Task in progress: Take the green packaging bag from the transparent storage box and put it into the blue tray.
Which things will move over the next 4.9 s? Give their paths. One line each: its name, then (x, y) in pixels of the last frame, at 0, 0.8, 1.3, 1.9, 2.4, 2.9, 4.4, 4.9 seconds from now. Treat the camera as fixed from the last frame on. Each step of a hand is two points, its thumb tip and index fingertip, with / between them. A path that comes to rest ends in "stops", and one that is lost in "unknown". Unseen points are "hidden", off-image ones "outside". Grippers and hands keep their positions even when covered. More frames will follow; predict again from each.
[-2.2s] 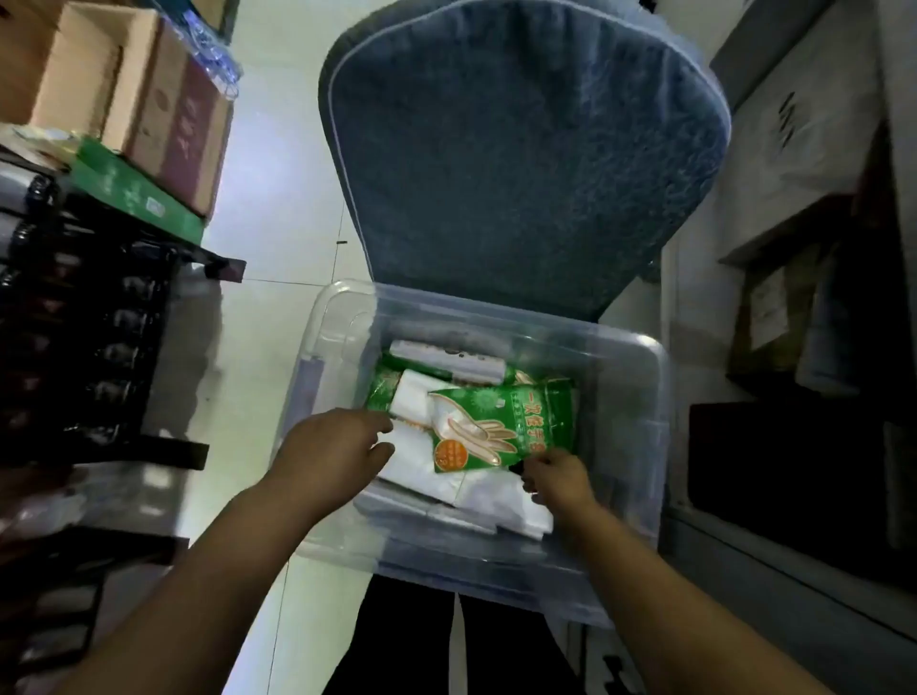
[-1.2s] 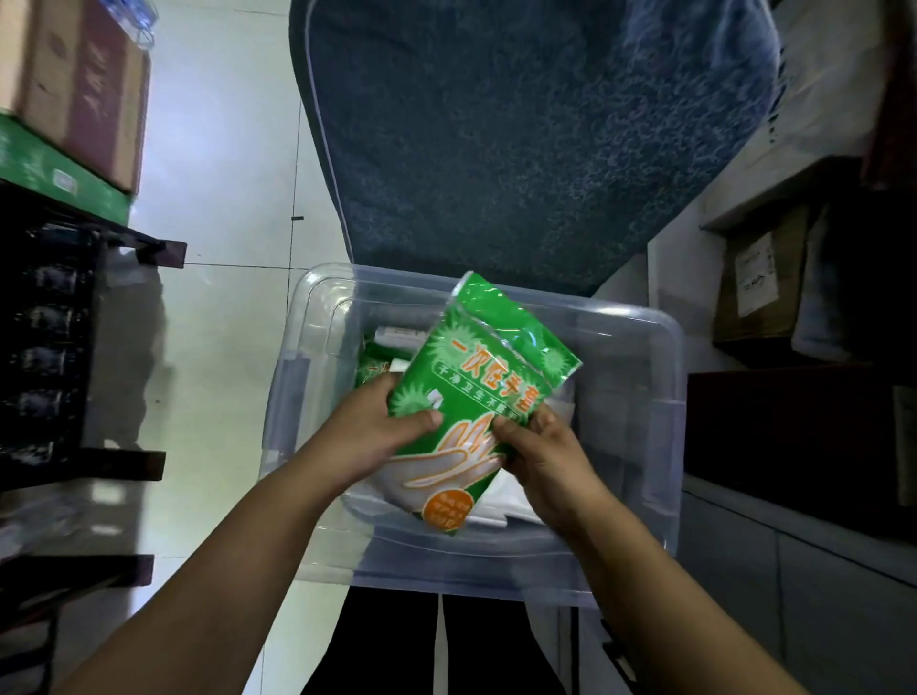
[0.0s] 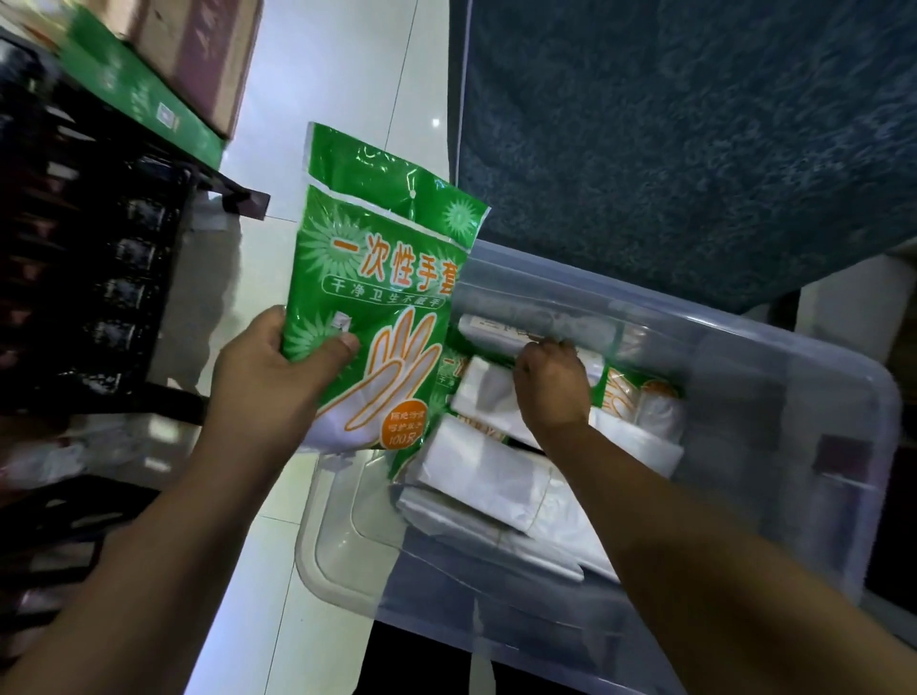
green disposable glove packet: (383, 294) (587, 256) hidden hidden hidden hidden hidden hidden
green disposable glove packet: (609, 387) outside outside hidden hidden hidden hidden hidden
left hand: (347, 334)/(337, 328) (483, 276)/(483, 263) unknown

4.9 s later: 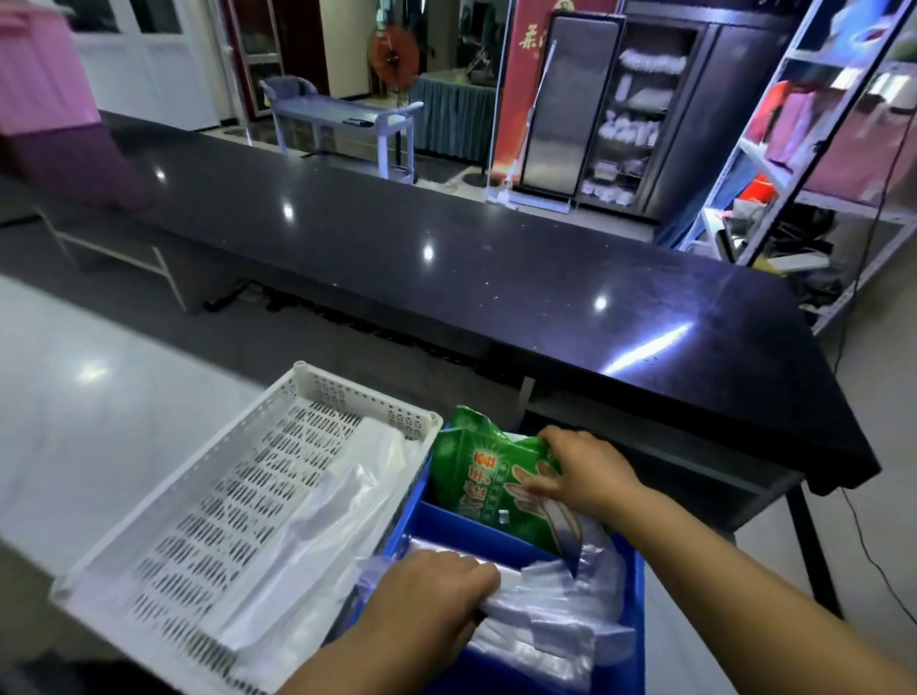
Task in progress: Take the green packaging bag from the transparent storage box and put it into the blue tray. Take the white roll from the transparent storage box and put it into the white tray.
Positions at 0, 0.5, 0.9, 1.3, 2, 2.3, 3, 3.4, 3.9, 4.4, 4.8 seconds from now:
green disposable glove packet: (494, 447) (530, 441) (530, 441) (530, 441) (530, 441) (530, 441) (530, 441) (530, 441) hidden hidden hidden
green disposable glove packet: (509, 487) (511, 478) (534, 474) (534, 474) (534, 474) (534, 474) (534, 474) (534, 474) (534, 474) hidden hidden
loose clear plastic gloves: (516, 595) (532, 547) (536, 490) (539, 506) (531, 521) (521, 520) (533, 540) (533, 540) (533, 540) hidden hidden
left hand: (466, 661)/(467, 630) (483, 547)/(482, 531) (524, 504)/(542, 434) (474, 521)/(488, 510) (489, 500)/(496, 498) (464, 514)/(487, 500) (442, 527)/(448, 521) (288, 650)/(294, 625) outside unknown
right hand: (525, 476)/(536, 444) (536, 498)/(525, 480) (583, 506)/(582, 507) (583, 521)/(583, 519) (551, 531)/(552, 491) (561, 526)/(552, 507) (566, 528)/(559, 518) (443, 607)/(444, 596) outside outside outside

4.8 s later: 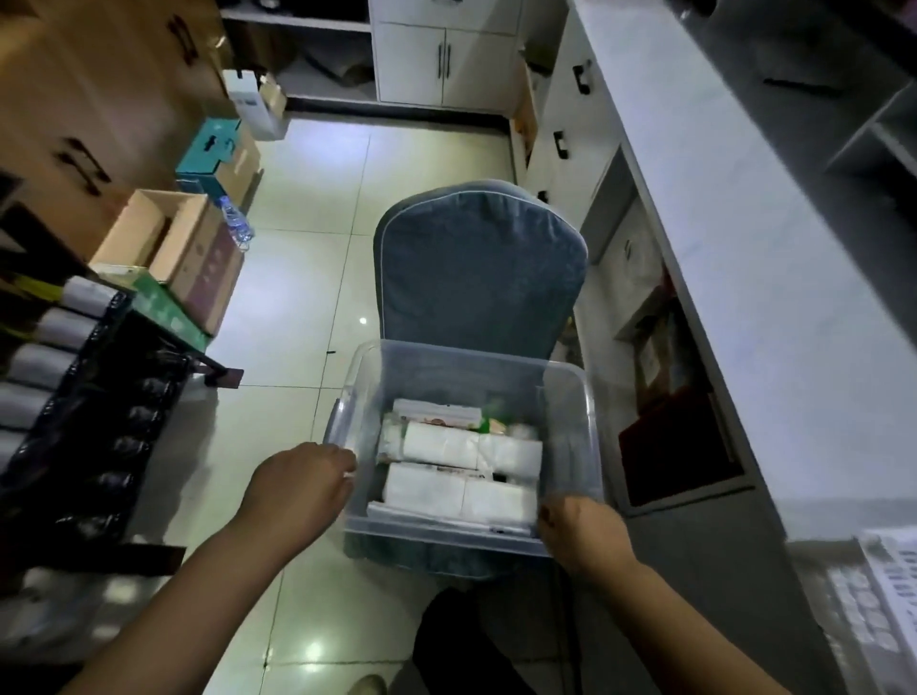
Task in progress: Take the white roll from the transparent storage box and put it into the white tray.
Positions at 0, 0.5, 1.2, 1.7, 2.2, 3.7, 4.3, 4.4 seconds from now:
long banded white bag bundle: (460, 496) (460, 496) (447, 486) (428, 398) (375, 360) (437, 296) (556, 299) (583, 308)
long banded white bag bundle: (473, 450) (473, 450) (473, 450) (473, 450) (473, 450) (472, 288) (581, 307) (609, 318)
left hand: (352, 466)/(356, 463) (370, 441)/(373, 443) (379, 437)/(382, 439) (421, 406)/(409, 405) (368, 347)/(366, 343) (419, 250)/(429, 263) (590, 281)/(591, 294) (626, 283)/(624, 294)
right hand: (538, 510)/(547, 518) (500, 481)/(499, 470) (472, 493)/(473, 484) (454, 428)/(460, 426) (452, 451)/(449, 445) (495, 301)/(499, 277) (552, 347)/(587, 302) (606, 348)/(662, 311)

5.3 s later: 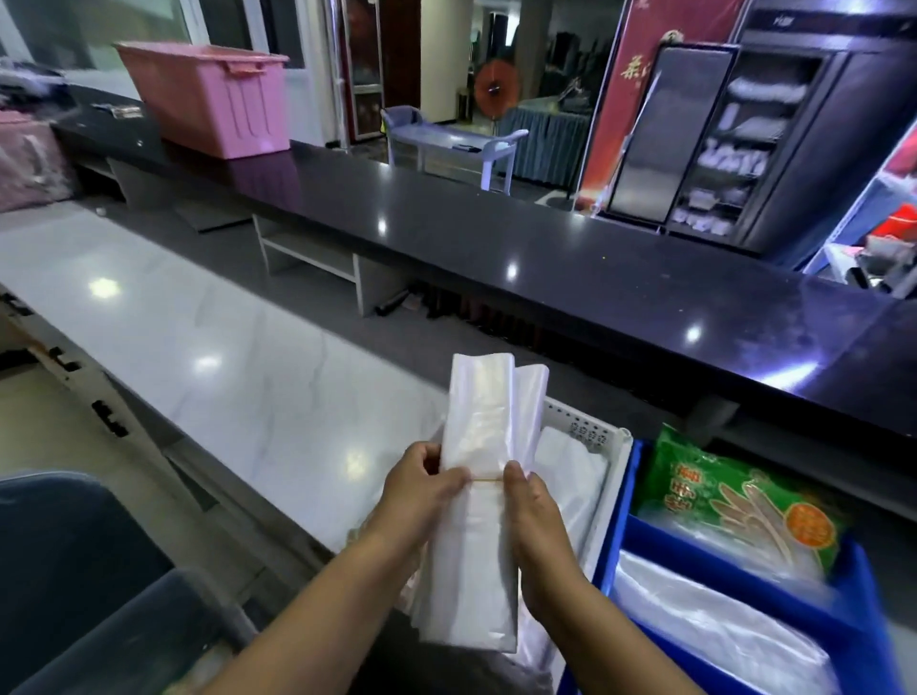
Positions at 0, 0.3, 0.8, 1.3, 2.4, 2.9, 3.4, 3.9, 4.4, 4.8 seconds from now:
long banded white bag bundle: (524, 459) (542, 471) (547, 494) (521, 476) (489, 501) (495, 492) stops
long banded white bag bundle: (474, 499) (474, 480) (456, 480) (446, 473) stops
loose folded white plastic bags: (566, 494) (566, 494) (566, 494) (566, 494) (550, 540) (538, 538) stops
left hand: (469, 471)/(458, 455) (469, 454)/(462, 442) (467, 466)/(494, 436) (505, 449)/(514, 455) (479, 479)/(486, 449) (497, 502)/(509, 455) (526, 530)/(489, 541) (507, 565)/(472, 563) (500, 580)/(502, 554) (385, 578)/(378, 581)
right hand: (505, 461)/(489, 469) (541, 468)/(527, 478) (564, 472)/(564, 489) (541, 453)/(525, 459) (544, 531)/(544, 538) (533, 534)/(522, 486) (546, 485)/(539, 444) (538, 461)/(534, 450) (565, 484)/(553, 464) (473, 504)/(444, 483)

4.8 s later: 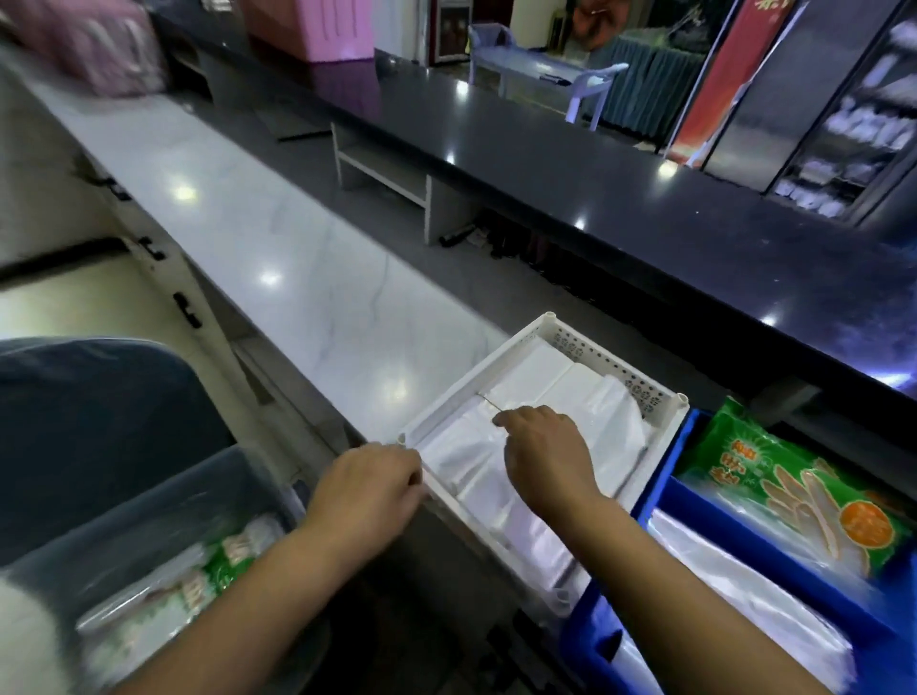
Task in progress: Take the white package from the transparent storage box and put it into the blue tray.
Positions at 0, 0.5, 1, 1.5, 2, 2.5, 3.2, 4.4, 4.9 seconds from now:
small white plastic bag bundle: hidden (179, 686) (179, 686) (179, 686) outside (79, 636) (71, 637) outside outside
small translucent plastic bag bundle: hidden (290, 562) (290, 562) (290, 562) (290, 562) (290, 562) (287, 556) (39, 554) (82, 540)
left hand: (429, 479)/(421, 481) outside outside outside outside (50, 629)/(51, 636) (32, 611)/(47, 602) outside outside
right hand: (518, 433)/(493, 410) (165, 538)/(182, 543) (145, 619)/(156, 618) (188, 632)/(171, 630) (161, 667)/(163, 664) (96, 642)/(89, 641) (237, 588)/(265, 543) outside outside

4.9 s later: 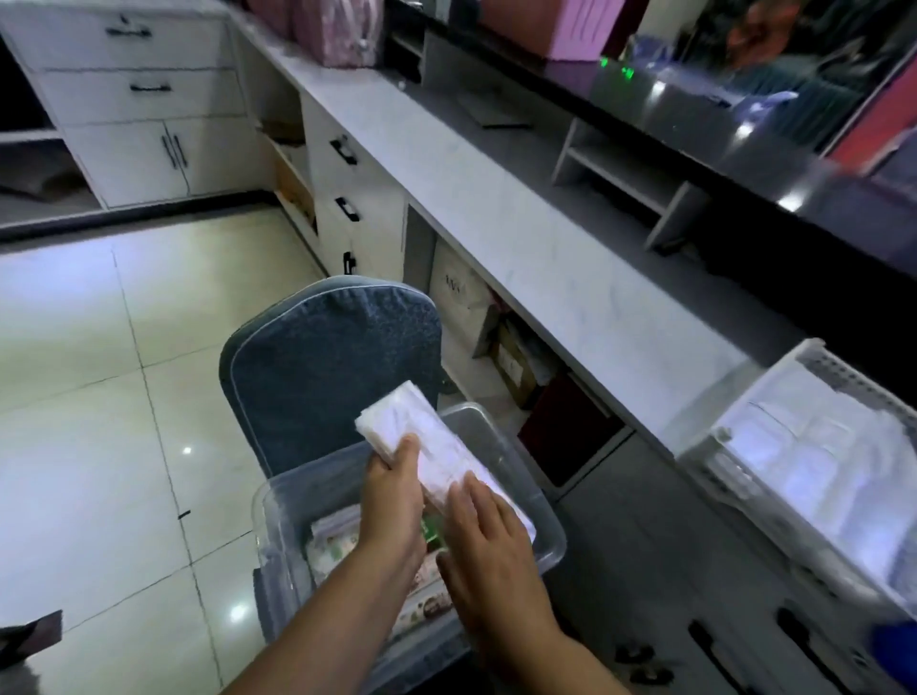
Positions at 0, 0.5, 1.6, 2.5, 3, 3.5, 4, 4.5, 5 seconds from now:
small white plastic bag bundle: (441, 461) (699, 557) outside outside outside outside outside outside outside
small translucent plastic bag bundle: (453, 459) (718, 554) outside outside outside outside outside outside outside
left hand: (415, 433)/(420, 430) (701, 478)/(708, 481) outside outside outside outside outside outside outside
right hand: (443, 556)/(453, 485) (746, 595)/(752, 519) outside outside outside outside outside outside outside

